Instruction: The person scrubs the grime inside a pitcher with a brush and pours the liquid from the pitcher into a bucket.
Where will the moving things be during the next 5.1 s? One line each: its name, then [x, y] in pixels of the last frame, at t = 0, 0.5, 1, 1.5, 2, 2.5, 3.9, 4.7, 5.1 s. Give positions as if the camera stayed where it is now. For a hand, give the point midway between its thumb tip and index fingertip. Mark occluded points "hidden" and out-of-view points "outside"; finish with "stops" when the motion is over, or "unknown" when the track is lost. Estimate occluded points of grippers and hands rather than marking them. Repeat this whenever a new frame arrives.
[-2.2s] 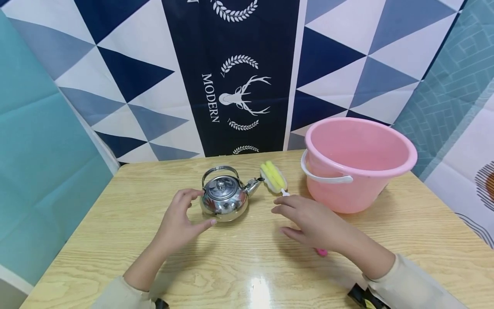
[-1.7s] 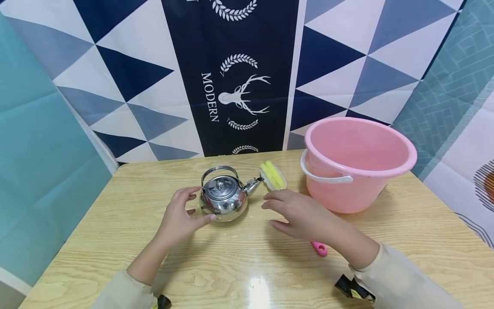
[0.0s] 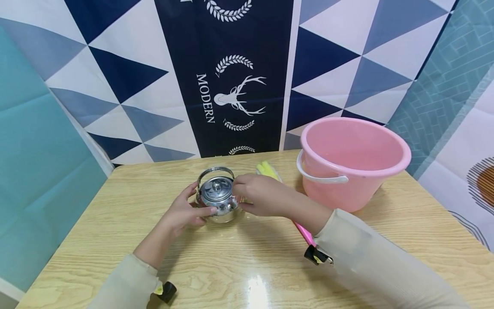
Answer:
round steel teapot lid: [217, 189] [217, 189] [217, 189] [214, 191] [214, 190] [214, 190] [222, 190] [227, 206] [232, 213]
right hand: [245, 201] [237, 196] [227, 190] [222, 191] [222, 191] [223, 189] [230, 189] [237, 207] [240, 214]

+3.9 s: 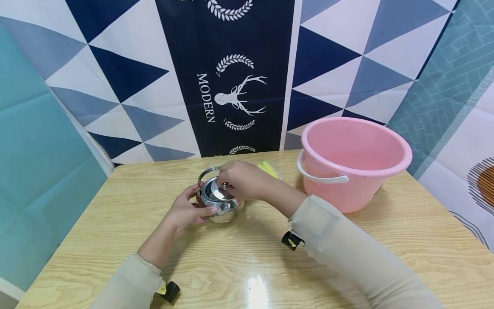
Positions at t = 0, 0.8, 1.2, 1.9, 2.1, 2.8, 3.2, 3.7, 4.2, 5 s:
round steel teapot lid: [222, 190] [228, 205] [233, 212] [243, 224] [246, 228] [256, 237] [258, 238] stops
right hand: [231, 189] [237, 207] [241, 214] [253, 226] [256, 230] [265, 237] [265, 237] [266, 238] [267, 234] [253, 211]

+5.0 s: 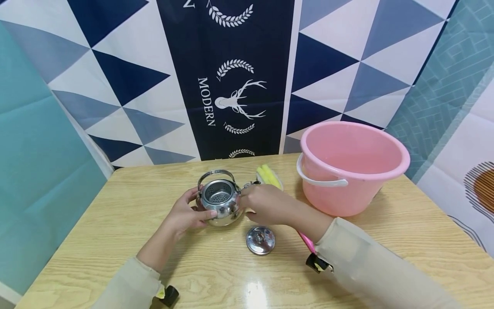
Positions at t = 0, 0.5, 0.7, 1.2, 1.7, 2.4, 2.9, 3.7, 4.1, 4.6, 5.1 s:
perforated steel strainer basket: [218, 193] [218, 193] [218, 193] [218, 193] [213, 192] [213, 190] [214, 188] [216, 184] [221, 186] [226, 194] [229, 203]
right hand: [253, 213] [238, 206] [235, 205] [225, 208] [225, 208] [230, 202] [229, 198] [230, 192] [236, 194] [244, 204] [246, 215]

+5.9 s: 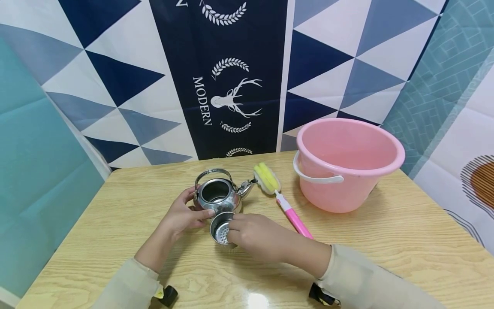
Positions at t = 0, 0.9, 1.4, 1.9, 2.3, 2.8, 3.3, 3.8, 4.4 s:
perforated steel strainer basket: [224, 229] [223, 241] stops
right hand: [242, 241] [242, 252] [242, 254] [243, 251] [249, 238] [266, 225] [287, 214] [298, 218] [305, 220]

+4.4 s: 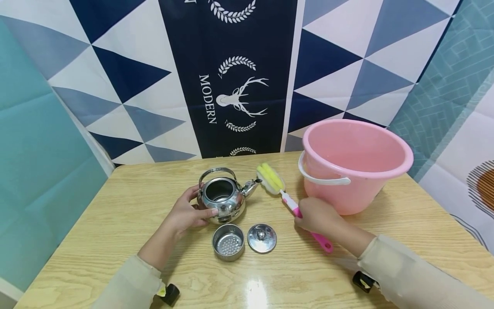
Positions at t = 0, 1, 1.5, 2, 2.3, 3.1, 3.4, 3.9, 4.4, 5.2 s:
yellow sponge brush with pink handle: [288, 199] [287, 192] [285, 185] [280, 182] [276, 182] [263, 179] [256, 173] [238, 158] [231, 169] [225, 176]
right hand: [309, 221] [300, 209] [300, 203] [297, 200] [293, 199] [285, 181] [278, 170] [256, 153] [244, 167] [237, 170]

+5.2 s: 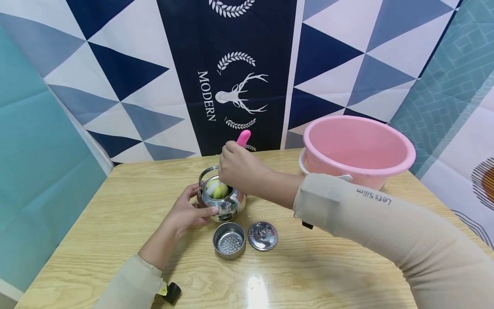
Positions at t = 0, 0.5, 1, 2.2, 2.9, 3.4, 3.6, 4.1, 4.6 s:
right hand: [236, 168] [235, 159] [234, 162] [230, 160] [236, 168] [229, 166] [226, 163] [233, 162] [238, 164]

